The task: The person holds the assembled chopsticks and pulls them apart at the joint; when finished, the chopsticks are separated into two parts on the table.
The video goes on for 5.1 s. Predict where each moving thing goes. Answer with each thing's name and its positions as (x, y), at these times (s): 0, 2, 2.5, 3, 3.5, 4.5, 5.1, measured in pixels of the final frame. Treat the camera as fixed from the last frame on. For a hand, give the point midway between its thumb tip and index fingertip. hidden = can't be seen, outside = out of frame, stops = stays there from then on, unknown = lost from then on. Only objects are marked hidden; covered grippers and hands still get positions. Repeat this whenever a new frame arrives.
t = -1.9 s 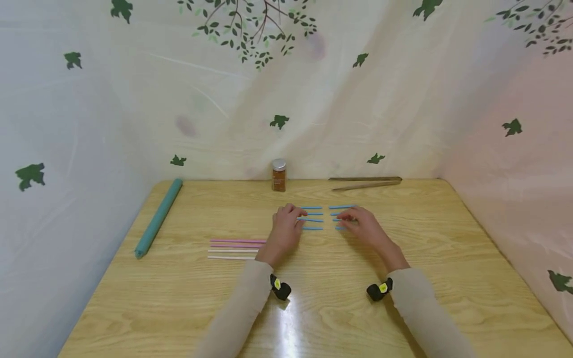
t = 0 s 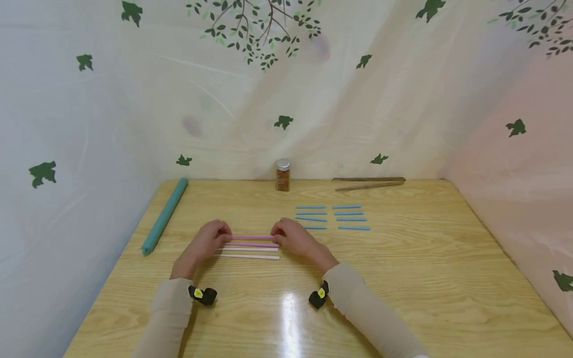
pink chopstick tip half: (235, 237) (214, 217) (268, 220) (309, 237) stops
pink chopstick handle half: (264, 238) (339, 211) (359, 219) (359, 233) (358, 237) hidden (360, 237)
left hand: (232, 235) (227, 217) (279, 222) (315, 236) (318, 236) (293, 224) (227, 230)
right hand: (273, 236) (336, 212) (353, 220) (354, 233) (354, 237) (330, 225) (287, 231)

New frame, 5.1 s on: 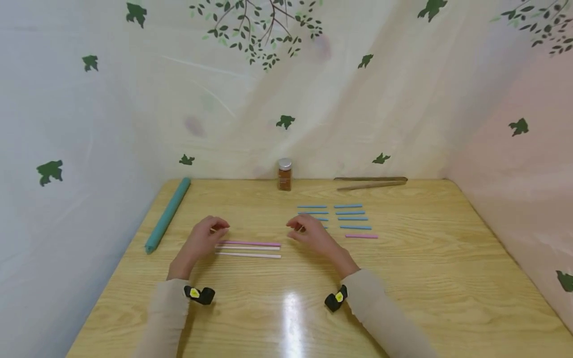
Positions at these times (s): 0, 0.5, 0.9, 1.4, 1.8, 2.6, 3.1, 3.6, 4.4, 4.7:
pink chopstick tip half: (234, 243) (234, 242) (233, 242) (253, 234) (258, 233) (225, 218) (270, 230) (304, 239) (318, 248) (318, 249)
pink chopstick handle half: (265, 245) (264, 244) (265, 244) (281, 232) (287, 232) (333, 221) (358, 227) (368, 239) (367, 247) (367, 248)
left hand: (229, 229) (227, 240) (227, 238) (254, 234) (270, 234) (241, 219) (277, 229) (309, 239) (325, 247) (325, 247)
right hand: (288, 230) (275, 242) (274, 244) (282, 231) (281, 232) (324, 223) (351, 227) (363, 241) (363, 247) (363, 247)

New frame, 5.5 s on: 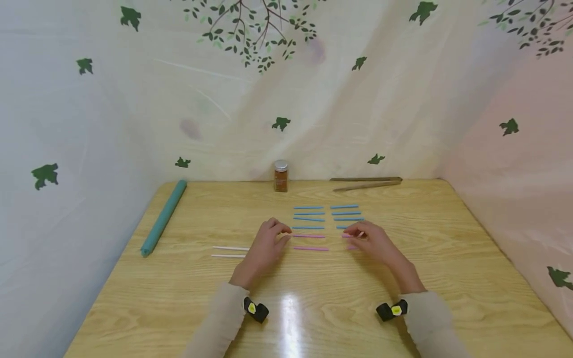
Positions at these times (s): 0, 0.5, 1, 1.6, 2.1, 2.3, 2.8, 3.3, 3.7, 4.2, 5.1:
white chopstick tip half: (229, 248) (229, 248) (229, 248) (231, 248) (239, 245) (247, 245) (250, 242) (254, 240) (257, 241) (191, 234) (278, 250)
white chopstick handle half: (261, 250) (261, 250) (261, 250) (261, 250) (268, 244) (276, 241) (280, 240) (286, 239) (289, 238) (349, 220) (369, 252)
left hand: (292, 235) (253, 231) (228, 238) (228, 247) (235, 245) (246, 246) (262, 242) (266, 241) (266, 241) (200, 234) (283, 250)
right hand: (346, 236) (309, 232) (276, 241) (266, 249) (269, 243) (272, 240) (269, 241) (277, 239) (280, 240) (345, 223) (367, 253)

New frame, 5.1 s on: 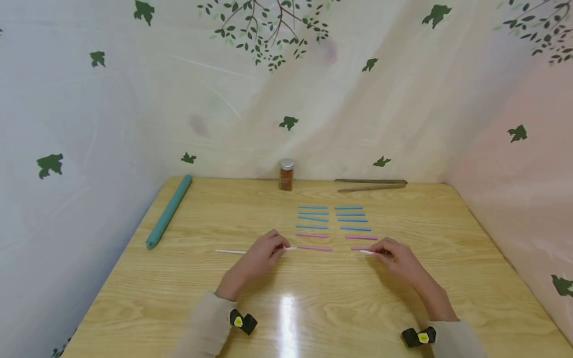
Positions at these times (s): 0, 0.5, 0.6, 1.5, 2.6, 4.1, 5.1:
white chopstick tip half: (283, 249) (312, 264) (313, 263) (317, 258) stops
white chopstick tip half: (231, 252) (231, 252) (231, 252) (231, 252) (231, 252) (253, 243) (265, 244)
white chopstick handle half: (266, 256) (266, 256) (266, 256) (266, 256) (266, 256) (283, 242) (296, 244)
left hand: (288, 249) (317, 263) (319, 264) (324, 257) (246, 241) (264, 245) (276, 246)
right hand: (372, 254) (371, 262) (371, 262) (367, 258) (292, 240) (274, 244) (287, 246)

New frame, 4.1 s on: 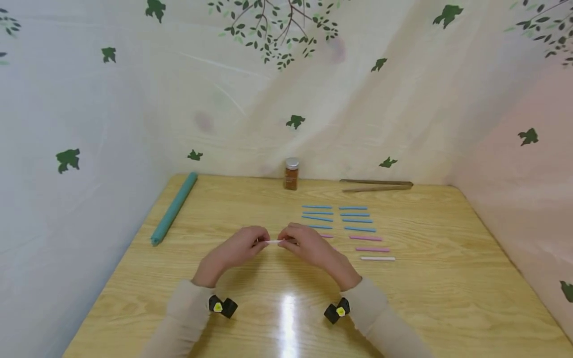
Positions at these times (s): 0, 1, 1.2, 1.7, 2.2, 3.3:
white chopstick tip half: (259, 242) (271, 243) (274, 241) (277, 243) hidden (312, 269)
white chopstick handle half: (288, 242) (302, 243) (305, 242) (310, 244) (365, 232) (387, 269)
left hand: (269, 244) (282, 245) stops
right hand: (279, 243) (293, 246) (297, 245) (303, 246) (365, 235) (383, 268)

